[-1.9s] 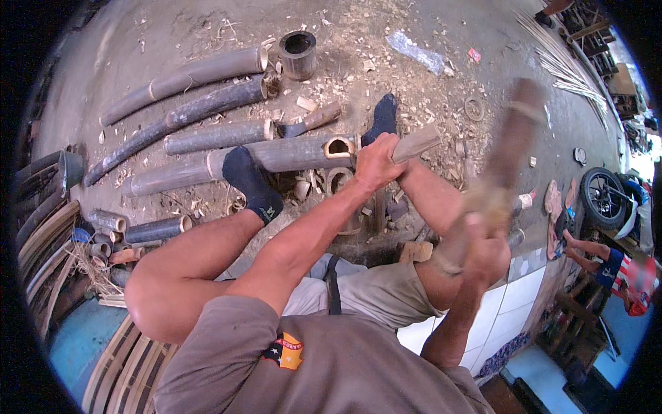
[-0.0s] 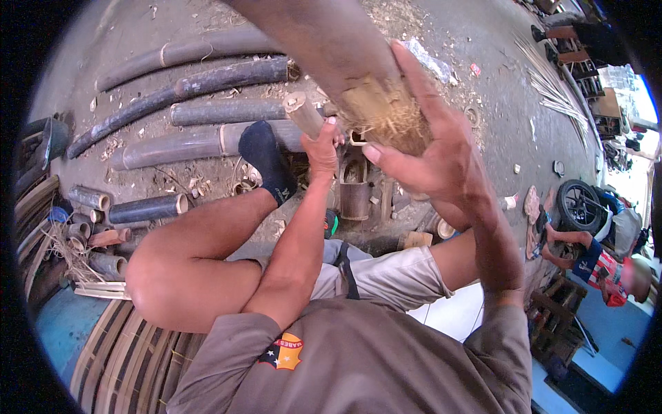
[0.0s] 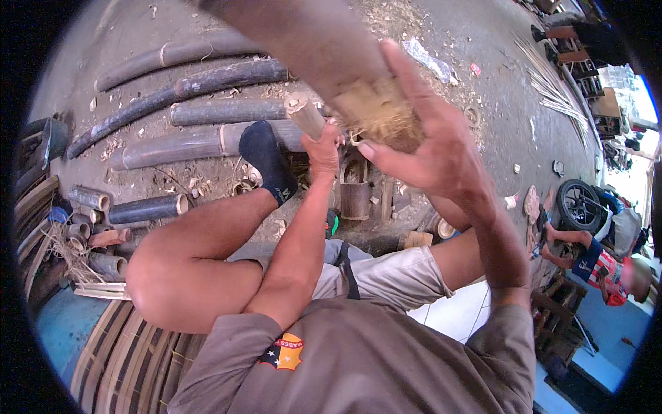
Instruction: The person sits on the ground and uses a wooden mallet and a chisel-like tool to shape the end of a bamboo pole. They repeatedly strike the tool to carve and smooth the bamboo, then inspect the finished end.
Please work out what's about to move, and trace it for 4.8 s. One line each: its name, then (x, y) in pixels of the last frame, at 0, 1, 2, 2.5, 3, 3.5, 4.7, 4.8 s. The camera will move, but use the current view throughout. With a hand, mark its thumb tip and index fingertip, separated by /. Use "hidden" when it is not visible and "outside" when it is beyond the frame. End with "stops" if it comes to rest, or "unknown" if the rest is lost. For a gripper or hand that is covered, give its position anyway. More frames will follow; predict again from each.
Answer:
thick bamboo mallet with frayed middle: (346, 78) (219, 90) (506, 156) (484, 174) (469, 130) (445, 119) stops
chisel with pale wooden handle: (310, 121) hidden (430, 151) (411, 142) (357, 65) (260, 76) hidden hidden
short notched bamboo support block: (355, 189) (355, 189) (355, 189) (355, 189) (355, 189) (355, 189) (350, 179) (354, 175)
left hand: (332, 119)/(329, 123) (326, 129)/(318, 121) (429, 160)/(419, 148) (410, 153)/(399, 145) (344, 81)/(342, 65) (252, 90)/(246, 77) (244, 205)/(235, 199) (250, 206)/(241, 199)
right hand: (370, 150)/(379, 54) (290, 127)/(238, 67) (487, 201)/(514, 175) (466, 198)/(467, 189) (469, 128)/(467, 125) (433, 140)/(460, 128) (343, 198)/(364, 196) (345, 196)/(366, 194)

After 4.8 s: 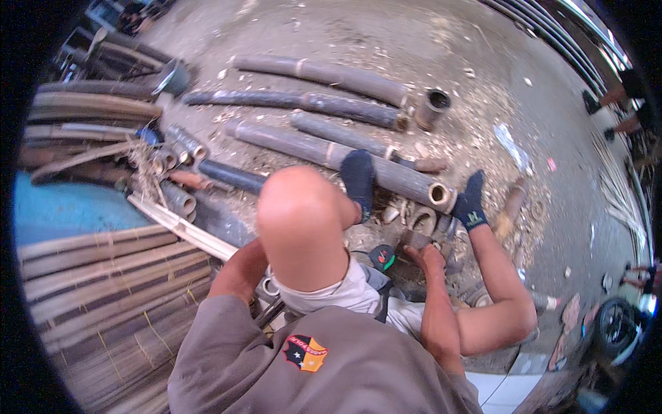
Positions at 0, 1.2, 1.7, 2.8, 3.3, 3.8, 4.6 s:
curved carving knife with brown handle: (422, 165) (422, 165) (422, 165) (420, 154) (461, 222) (417, 231) (452, 216)
long grey bamboo pole with carved hole: (339, 158) (339, 158) (340, 159) (333, 179) (339, 172) (338, 178) (336, 180)
short notched bamboo support block: (419, 231) (426, 221) (439, 196) (467, 155) stops
left hand: (325, 219)/(318, 213) (381, 141)/(386, 121) (405, 196)/(421, 165) (416, 221)/(421, 187) (415, 215)/(421, 181) (422, 221)/(424, 190) (438, 215)/(423, 191)
right hand: (405, 248)/(423, 255) (408, 235)/(425, 241) (410, 223)/(427, 224) (428, 157)/(423, 144) (454, 220)/(454, 214) (413, 224)/(416, 224) (444, 227)/(445, 222)

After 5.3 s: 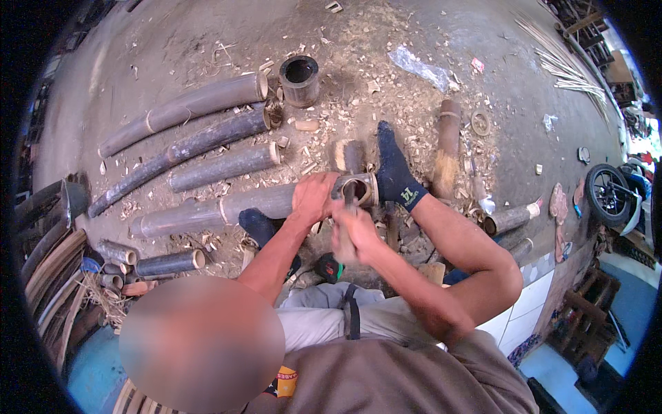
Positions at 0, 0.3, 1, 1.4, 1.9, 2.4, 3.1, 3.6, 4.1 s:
curved carving knife with brown handle: (348, 219) (344, 222) (343, 226) (371, 215) (384, 191) (352, 217) (386, 232) (357, 127) (356, 151)
left hand: (343, 202)/(336, 175) (340, 203)/(340, 173) (347, 197)/(337, 174) (362, 199)/(339, 176) (363, 188)/(341, 178) (341, 211)/(327, 180) (350, 197)/(335, 166) (335, 96)/(366, 122) (335, 127)/(363, 150)
right hand: (335, 227)/(337, 227) (331, 216)/(331, 218) (335, 213)/(336, 218) (358, 224)/(361, 224) (383, 202)/(382, 191) (343, 224)/(347, 223) (373, 236)/(382, 206) (338, 94)/(344, 80) (328, 117)/(330, 118)

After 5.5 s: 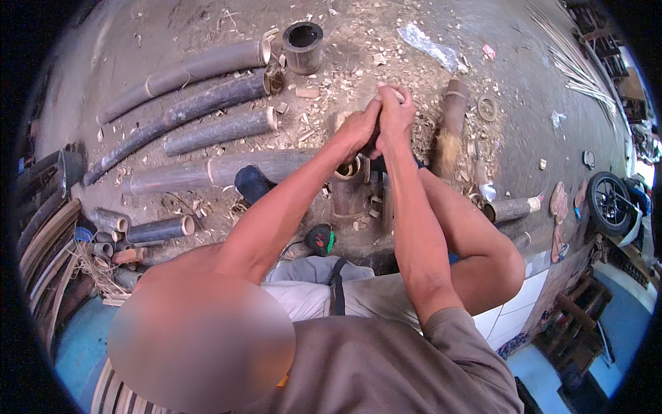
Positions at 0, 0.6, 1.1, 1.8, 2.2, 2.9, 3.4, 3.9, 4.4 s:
curved carving knife with brown handle: (378, 129) (297, 171) (347, 124) (374, 133) (386, 157) (292, 182) (348, 123) (388, 159) (368, 134)
left hand: (377, 94)/(377, 128) (318, 129)/(328, 127) (335, 109)/(339, 126) (365, 102)/(375, 140) (400, 131)/(385, 167) (306, 161)/(312, 154) (326, 105)/(355, 124) (400, 131)/(395, 146) (377, 107)/(367, 138)
right hand: (381, 85)/(385, 87) (266, 169)/(262, 159) (323, 92)/(323, 89) (364, 89)/(370, 88) (410, 121)/(416, 124) (268, 188)/(263, 174) (309, 101)/(311, 96) (397, 108)/(401, 102) (380, 90)/(382, 88)

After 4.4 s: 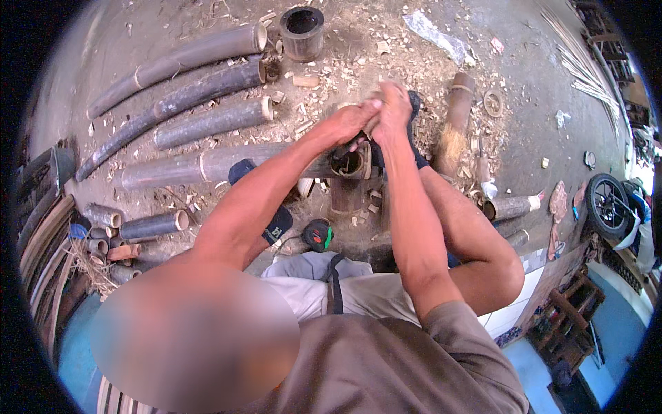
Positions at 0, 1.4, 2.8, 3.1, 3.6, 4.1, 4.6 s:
curved carving knife with brown handle: (367, 129) (354, 126) (319, 146) (417, 149) (363, 201) (336, 194) (385, 168)
left hand: (378, 102)/(366, 133) (337, 101)/(363, 137) (310, 144)/(335, 147) (428, 94)/(408, 119) (333, 177)/(333, 131) (359, 181)/(341, 137) (372, 163)/(342, 137)
right hand: (382, 83)/(383, 82) (342, 85)/(351, 80) (277, 132)/(277, 121) (423, 164)/(438, 142) (349, 204)/(358, 188) (327, 187)/(337, 179) (379, 183)/(381, 173)

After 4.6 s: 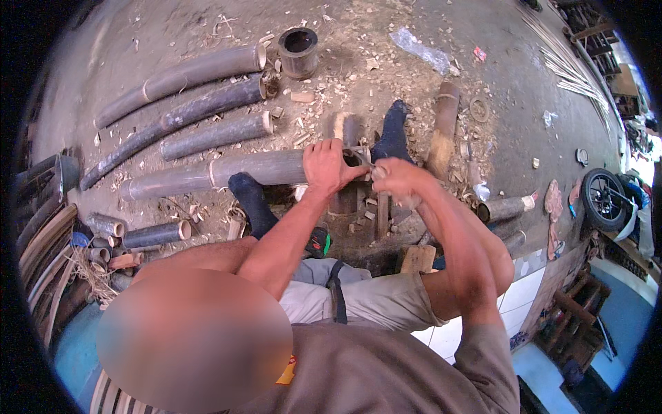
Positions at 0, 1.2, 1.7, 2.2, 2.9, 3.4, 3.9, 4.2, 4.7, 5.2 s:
curved carving knife with brown handle: (379, 174) (336, 195) (313, 178) (341, 205) (379, 185) (377, 159) (345, 194) (313, 171) (364, 195) (360, 193)
left hand: (366, 171)/(338, 147) (332, 181)/(329, 147) (330, 162)/(326, 147) (347, 176)/(327, 148) (360, 168)/(325, 153) (354, 161)/(329, 154) (331, 188)/(327, 154) (325, 177)/(322, 151) (356, 174)/(332, 149) (329, 185)/(319, 150)
right hand: (374, 189)/(376, 180) (321, 202)/(328, 201) (312, 152)/(309, 159) (340, 194)/(339, 197) (368, 187)/(370, 194) (374, 174)/(382, 173) (334, 202)/(337, 203) (324, 139)/(316, 147) (352, 195)/(359, 196) (354, 203)/(357, 199)

